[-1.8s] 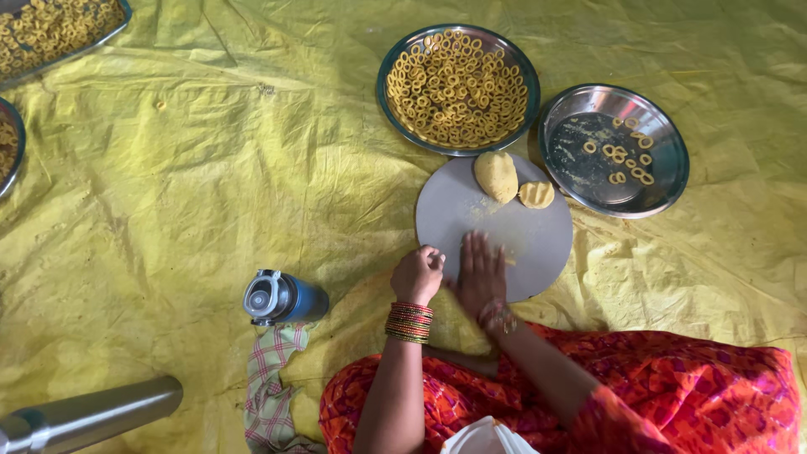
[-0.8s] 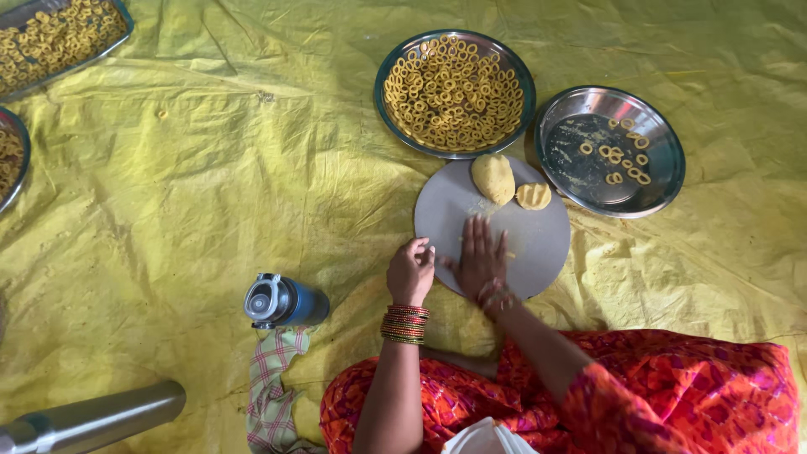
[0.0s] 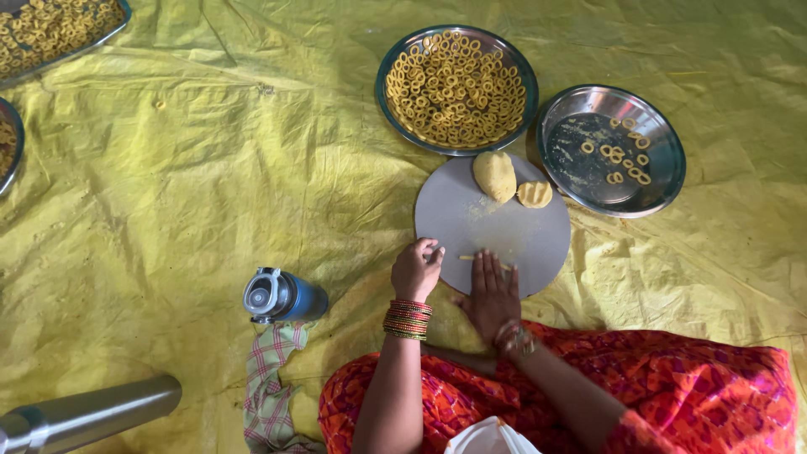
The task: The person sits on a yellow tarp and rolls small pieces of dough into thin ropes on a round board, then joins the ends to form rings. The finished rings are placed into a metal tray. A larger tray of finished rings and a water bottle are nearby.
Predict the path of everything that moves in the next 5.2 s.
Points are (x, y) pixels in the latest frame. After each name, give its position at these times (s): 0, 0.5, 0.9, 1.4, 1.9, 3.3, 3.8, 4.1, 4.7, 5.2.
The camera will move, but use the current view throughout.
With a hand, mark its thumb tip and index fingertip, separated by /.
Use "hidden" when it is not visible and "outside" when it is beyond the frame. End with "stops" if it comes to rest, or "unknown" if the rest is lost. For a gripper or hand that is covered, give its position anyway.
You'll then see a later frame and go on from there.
thin dough rope: (488, 262) (490, 256) (498, 247) (505, 231) (508, 226) (496, 262) (500, 253) (501, 235) (497, 247) (495, 250)
right hand: (453, 290)/(479, 249) (469, 290)/(501, 253) (475, 274)/(510, 238) (489, 245)/(529, 218) (494, 241)/(531, 214) (468, 307)/(499, 263) (459, 283)/(493, 246) (461, 245)/(496, 215) (452, 264)/(480, 222) (450, 276)/(472, 233)

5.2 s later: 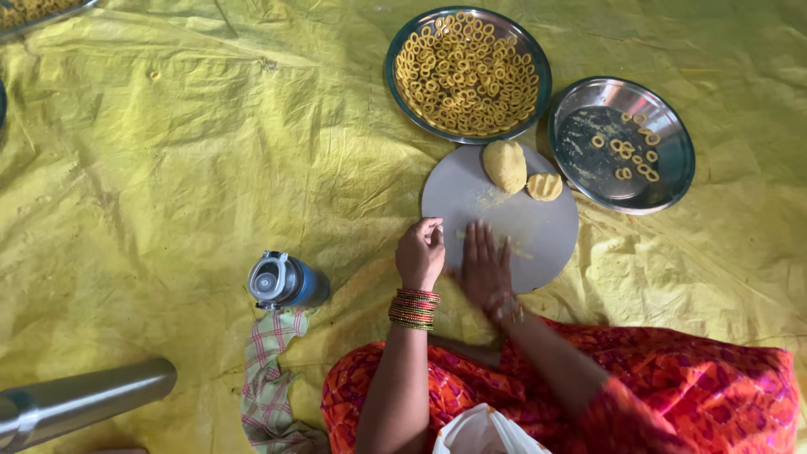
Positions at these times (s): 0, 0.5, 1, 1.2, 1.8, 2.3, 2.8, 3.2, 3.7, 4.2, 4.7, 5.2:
thin dough rope: (497, 243) (495, 249) (489, 250) (495, 230) (494, 228) (489, 231) (480, 252) (487, 233) (484, 226) (479, 242) (477, 248) (478, 256)
left hand: (439, 228)/(438, 222) (437, 227)/(435, 221) (436, 226)/(434, 222) (435, 226)/(433, 222) (427, 221)/(421, 214) (428, 224)/(424, 218) (430, 226)/(428, 223) stops
right hand: (450, 267)/(474, 225) (441, 278)/(459, 234) (437, 282)/(451, 238) (443, 237)/(458, 199) (437, 233)/(453, 196) (443, 252)/(463, 210) (434, 298)/(453, 250) (435, 249)/(454, 207) (435, 233)/(450, 197) (440, 258)/(461, 215) (441, 272)/(457, 229) (441, 286)/(463, 243)

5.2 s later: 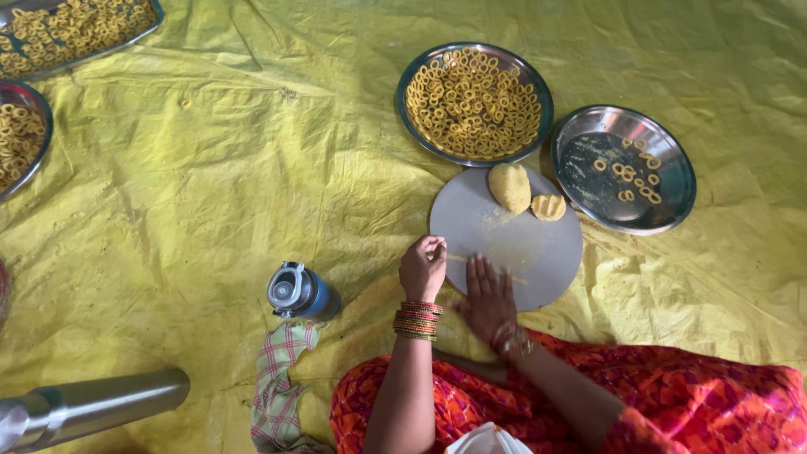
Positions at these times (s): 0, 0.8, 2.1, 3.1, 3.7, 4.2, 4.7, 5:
thin dough rope: (487, 269) (497, 242) (503, 249) (516, 241) (520, 241) (521, 238) (520, 244) (514, 257)
right hand: (451, 299)/(472, 256) (477, 246)/(511, 219) (477, 274)/(508, 238) (504, 252)/(537, 226) (507, 255)/(541, 231) (511, 250)/(549, 223) (514, 259)/(549, 235) (502, 293)/(539, 266)

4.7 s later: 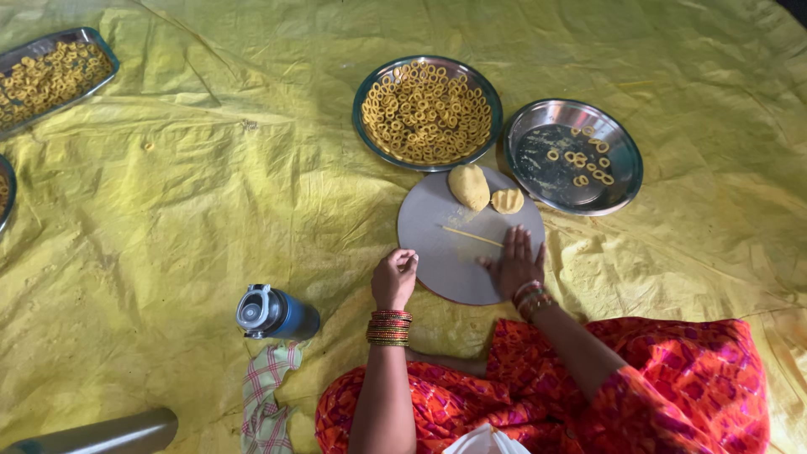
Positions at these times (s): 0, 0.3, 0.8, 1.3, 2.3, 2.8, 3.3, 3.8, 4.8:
right hand: (482, 254)/(513, 227) (475, 289)/(507, 258) (475, 286)/(506, 251) (489, 269)/(519, 237) (492, 262)/(524, 235) (479, 242)/(509, 216) (476, 244)/(508, 218) (473, 252)/(508, 223) (507, 290)/(533, 258)

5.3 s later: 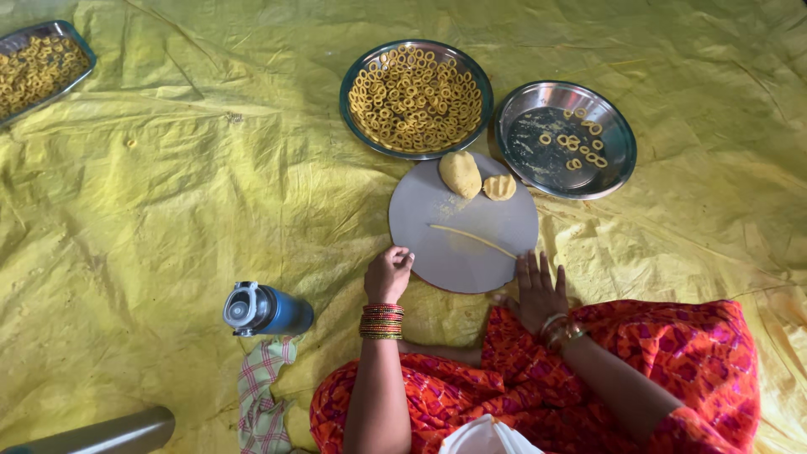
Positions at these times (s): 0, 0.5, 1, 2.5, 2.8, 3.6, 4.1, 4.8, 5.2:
thin dough rope: (479, 240) (482, 231) (481, 231) (473, 238) (464, 240) (456, 240) (451, 239) (446, 241) (445, 240)
left hand: (412, 255)/(405, 253) (413, 256)/(405, 255) (412, 257)/(405, 256) (419, 247)/(413, 240) (420, 249)/(413, 233) (416, 239)/(417, 235) (417, 236)/(418, 229) (415, 239)/(411, 230) (414, 244)/(411, 235)
right hand: (495, 290)/(521, 250) (503, 280)/(536, 245) (485, 273)/(511, 237) (440, 232)/(441, 226) (433, 244)/(429, 231) (434, 245)/(431, 230) (431, 244)/(425, 234) (424, 248)/(421, 243) (423, 250)/(420, 243)

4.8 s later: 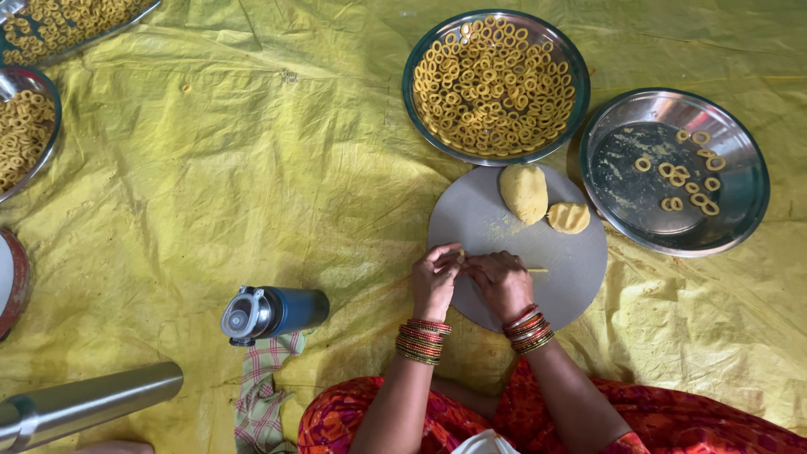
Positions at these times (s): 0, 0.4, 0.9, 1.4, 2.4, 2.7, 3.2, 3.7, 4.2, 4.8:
small dough ring: hidden hidden hidden hidden hidden (464, 272) (471, 267) (474, 267) (475, 270) (622, 211)
left hand: (463, 255)/(461, 243) (461, 260)/(460, 248) (465, 268)/(464, 255) (466, 267)/(462, 254) (468, 272)/(464, 257) (462, 269)/(466, 254) (464, 260)/(470, 250) (470, 265)/(467, 247) (464, 263)/(463, 251) (463, 266)/(462, 251)
right hand: (470, 270)/(469, 263) (468, 274)/(466, 265) (470, 273)/(473, 261) (474, 276)/(471, 265) (475, 273)/(472, 266) (486, 258)/(480, 246) (491, 251)/(472, 248) (484, 264)/(471, 262) (486, 270)/(478, 262) (523, 243)/(536, 227)

